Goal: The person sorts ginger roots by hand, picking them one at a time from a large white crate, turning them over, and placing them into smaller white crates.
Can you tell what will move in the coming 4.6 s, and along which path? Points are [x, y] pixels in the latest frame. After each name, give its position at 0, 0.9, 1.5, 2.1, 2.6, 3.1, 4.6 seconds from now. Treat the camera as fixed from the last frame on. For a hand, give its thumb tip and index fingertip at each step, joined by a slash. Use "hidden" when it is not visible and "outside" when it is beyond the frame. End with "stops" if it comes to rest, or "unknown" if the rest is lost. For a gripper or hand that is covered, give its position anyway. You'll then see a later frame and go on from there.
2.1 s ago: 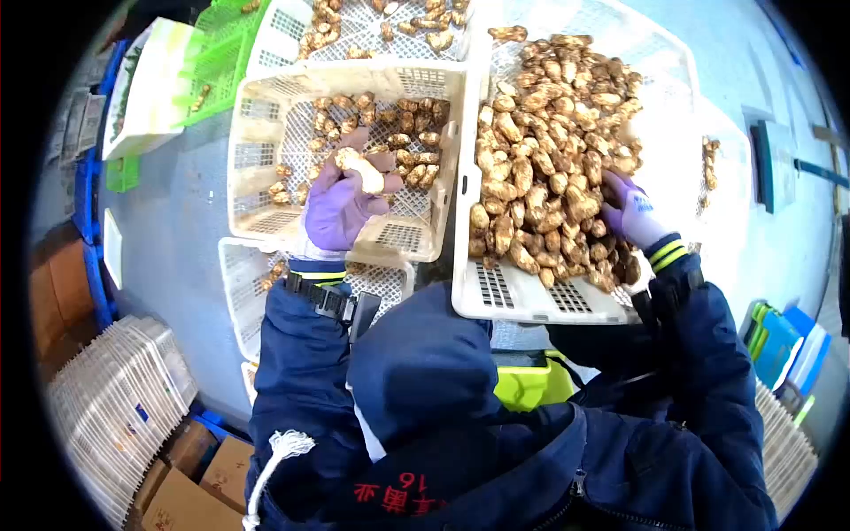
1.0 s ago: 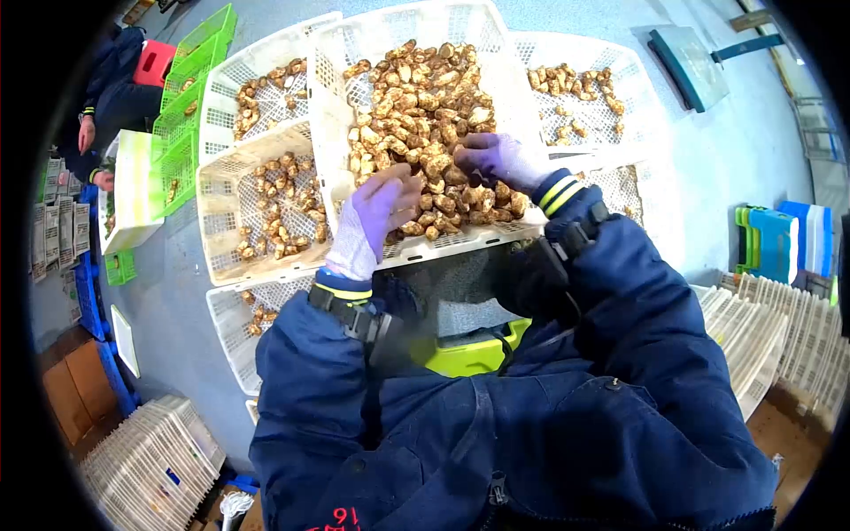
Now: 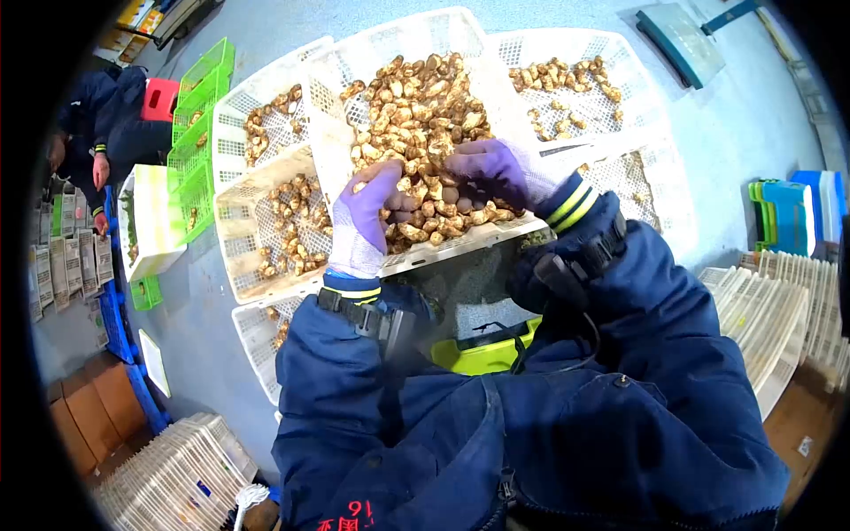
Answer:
small brown ginger root: [355, 197] [285, 200] hidden hidden hidden hidden hidden
small tan ginger root: [433, 166] [281, 177] hidden hidden hidden hidden hidden
tan ginger root: hidden hidden hidden [367, 206] [343, 191] [318, 175] [365, 195]
knobby tan ginger root: hidden hidden hidden hidden [419, 190] [273, 78] hidden
left hand: [392, 173]/[400, 165] [268, 182]/[291, 166] [395, 181]/[407, 176] [361, 177]/[365, 164] [397, 178]/[400, 165] [322, 157]/[319, 132] [362, 166]/[369, 146]
right hand: [448, 159]/[450, 183] [503, 185]/[493, 178] [463, 195]/[464, 182] [431, 174]/[437, 172] [433, 188]/[423, 205] [492, 191]/[482, 181] [475, 178]/[476, 174]

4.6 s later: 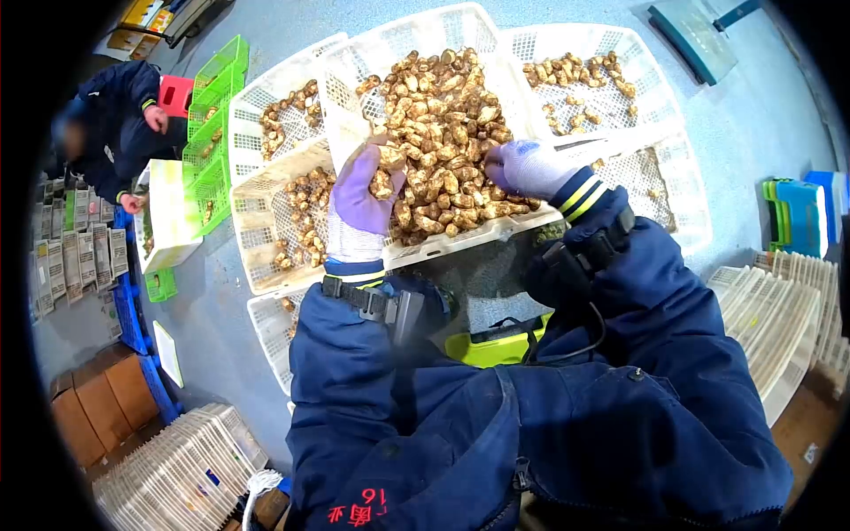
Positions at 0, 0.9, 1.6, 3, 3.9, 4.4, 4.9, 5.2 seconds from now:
tan ginger root: [381, 185] [346, 183] hidden hidden hidden hidden hidden hidden
tan ginger root: [390, 158] [341, 151] hidden hidden hidden hidden hidden hidden
small tan ginger root: hidden hidden hidden hidden hidden [361, 164] [411, 215] [414, 211]
left hand: [378, 157]/[385, 137] [328, 160]/[329, 144] [416, 162]/[426, 159] [404, 138]/[435, 136] [366, 168]/[388, 162] [368, 166]/[369, 152] [416, 181]/[430, 167] [422, 182]/[431, 163]
right hand: [490, 169]/[491, 166] [480, 209]/[479, 204] [446, 163]/[432, 141] [554, 144]/[540, 125] [482, 187]/[494, 176] [445, 191]/[454, 178] [456, 166]/[445, 166] [440, 165]/[430, 142]

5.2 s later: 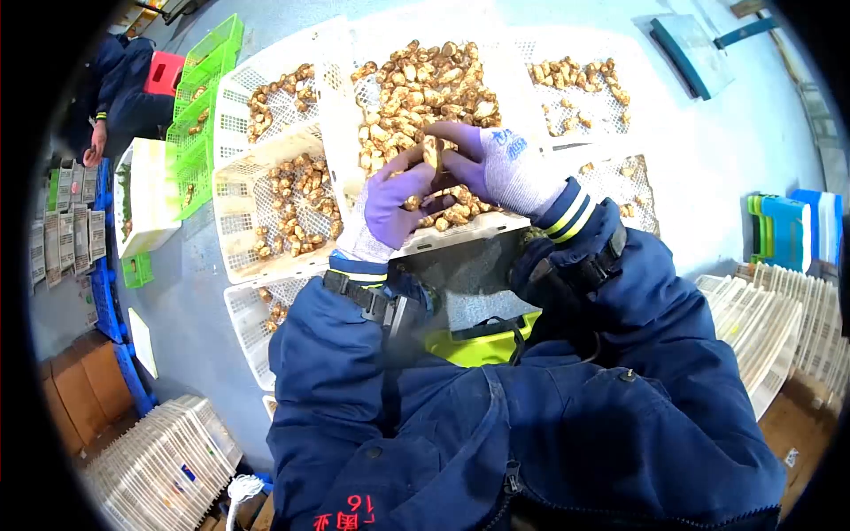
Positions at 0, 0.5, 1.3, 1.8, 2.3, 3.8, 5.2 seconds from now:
small tan ginger root: [412, 202] [372, 184] hidden hidden hidden hidden hidden
long pale ginger root: [432, 153] [375, 140] [496, 145] hidden hidden hidden hidden
slender brown ginger root: hidden hidden hidden hidden hidden [420, 147] [273, 160]
left hand: [424, 172]/[432, 153] [376, 161]/[386, 116] [498, 157]/[489, 118] [409, 86]/[437, 87] [330, 135]/[361, 125] [427, 167]/[412, 138] [271, 166]/[298, 145]
right hand: [445, 155]/[435, 131] [469, 200]/[462, 183] [593, 153]/[588, 142] [622, 153]/[608, 143] [484, 147]/[476, 136] [436, 140]/[423, 128] [498, 133]/[490, 123]

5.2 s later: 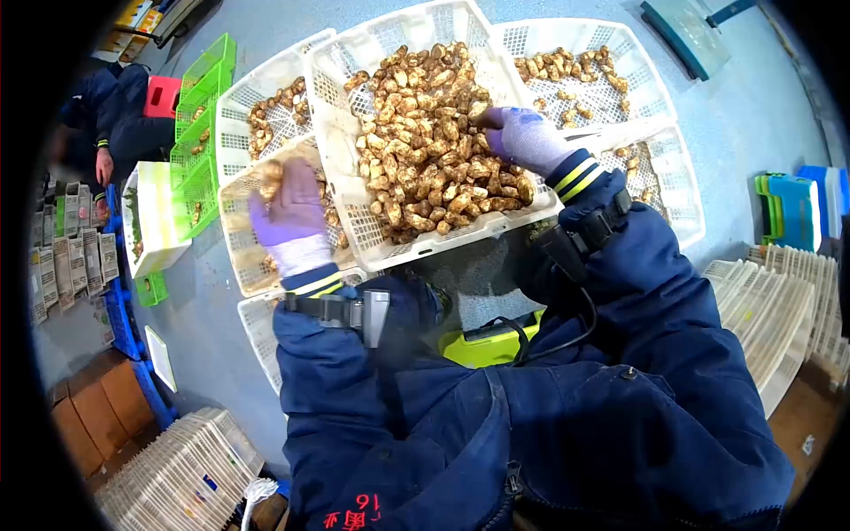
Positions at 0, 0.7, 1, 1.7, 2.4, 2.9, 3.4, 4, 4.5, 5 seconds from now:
small tan ginger root: hidden hidden [384, 168] [263, 71] hidden hidden hidden hidden hidden hidden
left hand: [268, 185]/[293, 162] [365, 175]/[376, 163] [369, 166]/[380, 154] [327, 146]/[344, 134] [382, 160]/[392, 138] [385, 168]/[390, 143] [332, 152]/[344, 137] [393, 152]/[405, 140] [389, 144]/[406, 129] [256, 173]/[295, 158]
right hand: [488, 133]/[479, 124] [447, 163]/[452, 153] [399, 185]/[402, 156] [471, 179]/[473, 169] [440, 153]/[405, 108] [464, 131]/[448, 118] [437, 150]/[432, 137] [432, 146]/[411, 123] [432, 143]/[424, 152] [454, 162]/[444, 153]

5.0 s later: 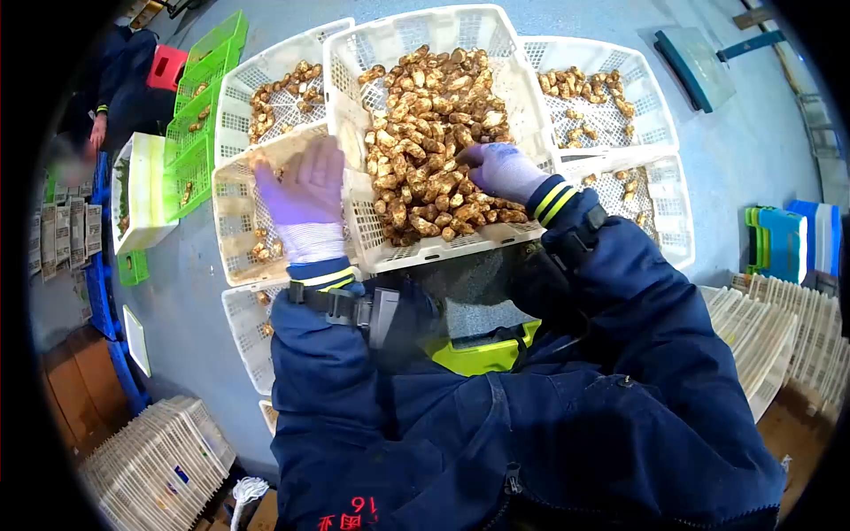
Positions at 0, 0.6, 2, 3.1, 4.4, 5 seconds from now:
left hand: [269, 155]/[308, 145] [366, 153]/[381, 141] [405, 141]/[417, 122] [434, 164]/[452, 171] [409, 150]/[422, 142] [452, 169]/[446, 144]
right hand: [472, 170]/[461, 159] [446, 183]/[441, 187] [454, 165]/[455, 161] [472, 165]/[440, 132] [468, 179]/[455, 162] [471, 160]/[463, 140]

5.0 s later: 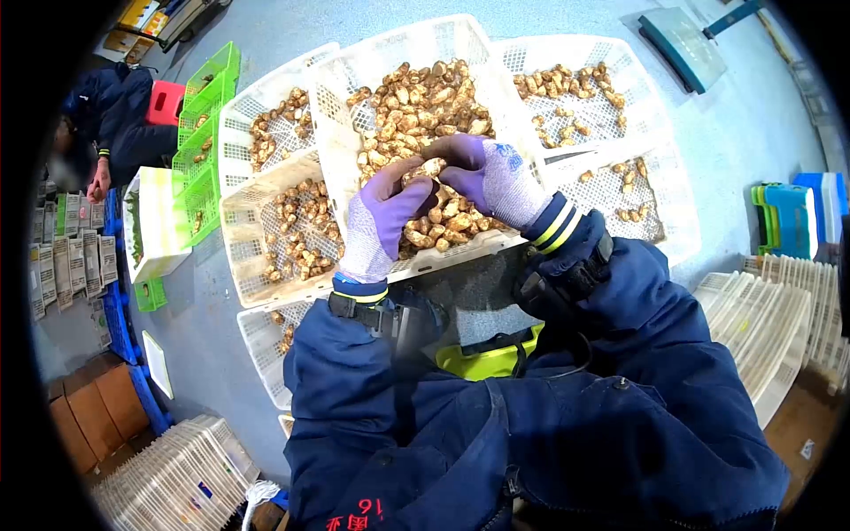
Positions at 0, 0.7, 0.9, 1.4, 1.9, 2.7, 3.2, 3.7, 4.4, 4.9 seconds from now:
mottled brown ginger root: hidden hidden hidden hidden hidden [432, 168] [430, 172] [413, 167] [438, 193] [393, 197]
left hand: [425, 184]/[420, 160] [361, 164]/[367, 153] [361, 166]/[370, 156] [362, 171]/[375, 162] [379, 174]/[396, 170] [425, 190]/[432, 192] [419, 179]/[439, 177] [409, 181]/[398, 158] [416, 180]/[442, 176] [335, 170]/[399, 161]
right hand: [440, 174]/[432, 156] [583, 142]/[578, 127] [496, 181]/[487, 176] [473, 187]/[472, 174] [457, 172]/[455, 157] [441, 166]/[421, 145] [464, 170]/[416, 117] [435, 164]/[423, 146] [433, 172]/[418, 163] [461, 117]/[442, 109]

